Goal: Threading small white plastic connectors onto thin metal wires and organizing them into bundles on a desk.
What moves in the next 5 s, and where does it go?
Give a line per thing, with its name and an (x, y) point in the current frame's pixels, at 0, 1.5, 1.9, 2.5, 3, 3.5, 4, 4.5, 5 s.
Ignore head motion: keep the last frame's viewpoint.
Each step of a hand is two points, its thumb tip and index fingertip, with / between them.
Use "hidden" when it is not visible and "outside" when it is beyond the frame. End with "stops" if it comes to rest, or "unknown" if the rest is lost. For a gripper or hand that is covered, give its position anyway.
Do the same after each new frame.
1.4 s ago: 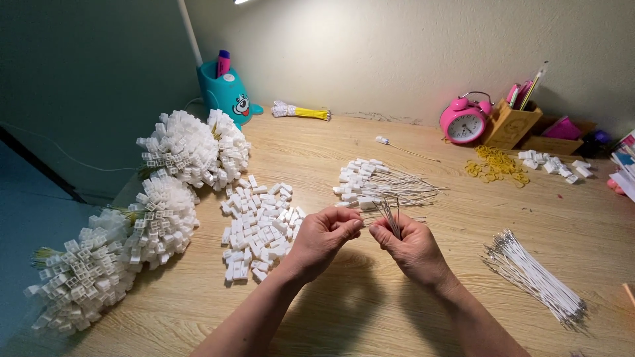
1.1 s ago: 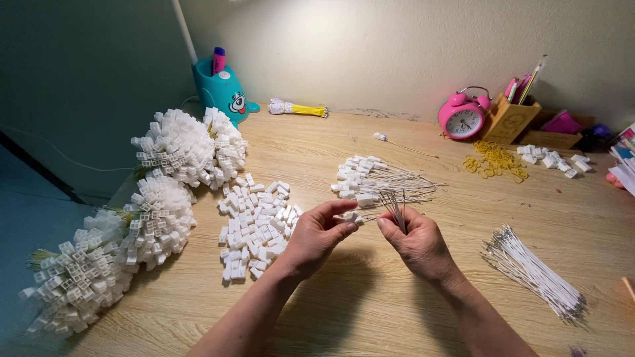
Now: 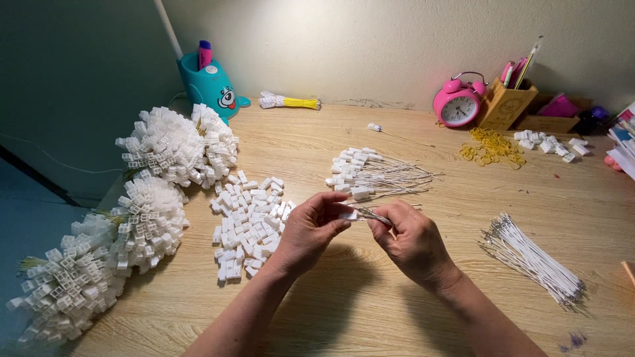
bunch of thin metal-tipped wires: (375, 216) (380, 218) (377, 221) (420, 191) (388, 199) (391, 207) (377, 212) (384, 206) (396, 205)
small white plastic connector: (347, 215) (351, 217) (353, 221) (332, 210) (335, 219) (335, 219) hidden hidden hidden
left hand: (353, 223)/(347, 196) (354, 225)/(352, 201) (358, 228)/(355, 207) (336, 216)/(338, 203) (299, 260)/(305, 247) (323, 240)/(320, 235) (358, 205)/(358, 208) (355, 207)/(359, 207) (356, 217)/(356, 194)
right hand: (371, 220)/(373, 219) (373, 221)/(375, 220) (370, 223)/(370, 221) (407, 188)/(402, 193) (380, 207)/(376, 215) (382, 209)/(370, 214) (370, 220)/(371, 234) (376, 206)/(373, 223) (381, 209)/(380, 212)

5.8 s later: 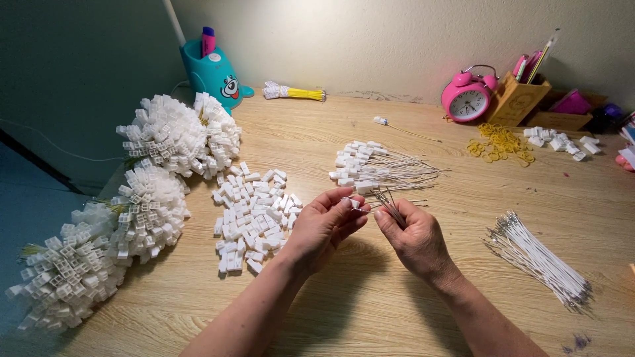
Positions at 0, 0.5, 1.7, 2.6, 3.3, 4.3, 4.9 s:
bunch of thin metal-tipped wires: (391, 207) (394, 207) (390, 209) (462, 174) (401, 198) (376, 215) (384, 213)
small white plastic connector: (354, 203) (355, 203) (362, 210) (352, 210) (340, 215) stops
left hand: (350, 200)/(352, 190) (350, 201)/(350, 193) (359, 207)/(360, 197) (350, 201)/(349, 186) (310, 259)/(307, 252) (357, 218)/(360, 213) (358, 216)/(358, 214)
right hand: (378, 213)/(377, 220) (382, 212)/(381, 216) (381, 212)/(378, 218) (449, 177)/(434, 178) (393, 201)/(380, 203) (365, 222)/(366, 232) (368, 219)/(371, 225)

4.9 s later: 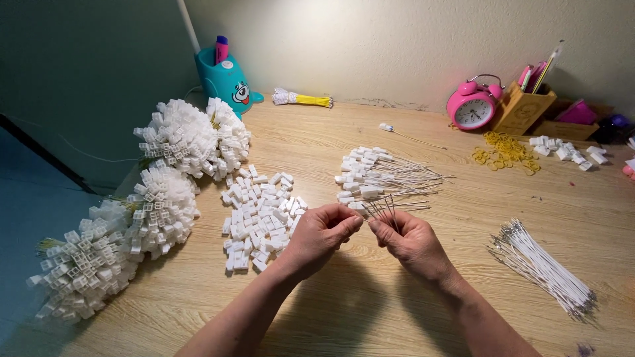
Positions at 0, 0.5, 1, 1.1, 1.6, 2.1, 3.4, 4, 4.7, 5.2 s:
bunch of thin metal-tipped wires: (387, 216) (394, 213) (395, 212) (396, 211) (400, 215) (395, 219) (384, 218) (386, 217) (449, 179) (393, 198)
small white plastic connector: hidden hidden hidden hidden (354, 216) (353, 221) (359, 229) (361, 224) (344, 217) (344, 217)
left hand: (361, 219)/(361, 216) (301, 219)/(305, 213) (312, 215)/(309, 211) (319, 207)/(321, 199) (360, 227)/(359, 210) (360, 229)/(359, 212) (370, 232)/(368, 222) (370, 227)/(369, 218) (341, 198)/(327, 183) (317, 198)/(307, 201)
right hand: (371, 222)/(374, 228) (377, 221)/(379, 221) (379, 219)/(380, 219) (380, 217)/(382, 218) (389, 223)/(389, 225) (386, 230)/(387, 233) (375, 229)/(376, 228) (376, 227)/(374, 226) (443, 187)/(439, 194) (393, 207)/(387, 213)

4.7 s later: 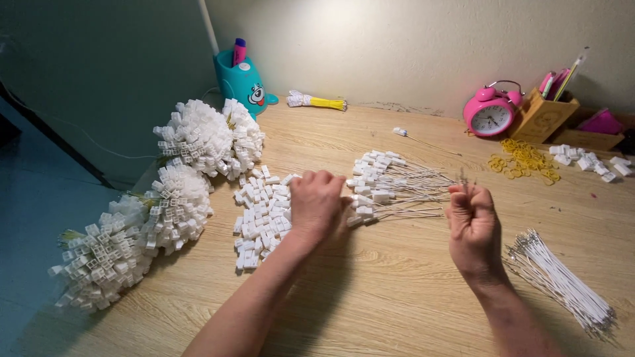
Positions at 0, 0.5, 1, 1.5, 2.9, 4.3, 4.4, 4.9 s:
bunch of thin metal-tipped wires: (464, 186) (405, 203) (397, 212) (416, 209) (420, 216) (411, 220) (410, 221) (435, 200)
left hand: (352, 201)/(339, 186) (328, 201)/(319, 204) (386, 207)/(385, 214) (384, 217)/(387, 211) (379, 221)/(382, 193) (392, 230)/(390, 206) (391, 231)/(389, 209) (370, 215)/(375, 203)
right hand: (457, 195)/(453, 202) (405, 213)/(399, 218) (396, 221)/(393, 230) (403, 214)/(403, 219) (405, 225)/(408, 229) (397, 231)/(397, 231) (397, 230)/(396, 231) (427, 201)/(418, 204)

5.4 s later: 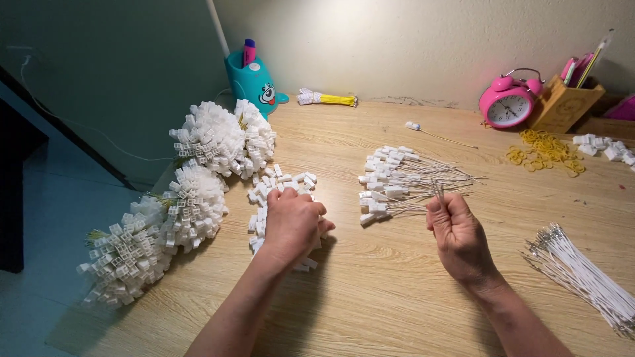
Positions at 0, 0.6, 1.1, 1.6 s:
bunch of thin metal-tipped wires: (440, 195) (410, 211) stops
left hand: (330, 227)/(323, 216) (323, 220)/(321, 220) (320, 222)/(318, 223) (317, 207)/(325, 205)
right hand: (436, 199)/(428, 213) (408, 218)/(400, 226) (410, 216)/(401, 224) (409, 221)/(392, 226)

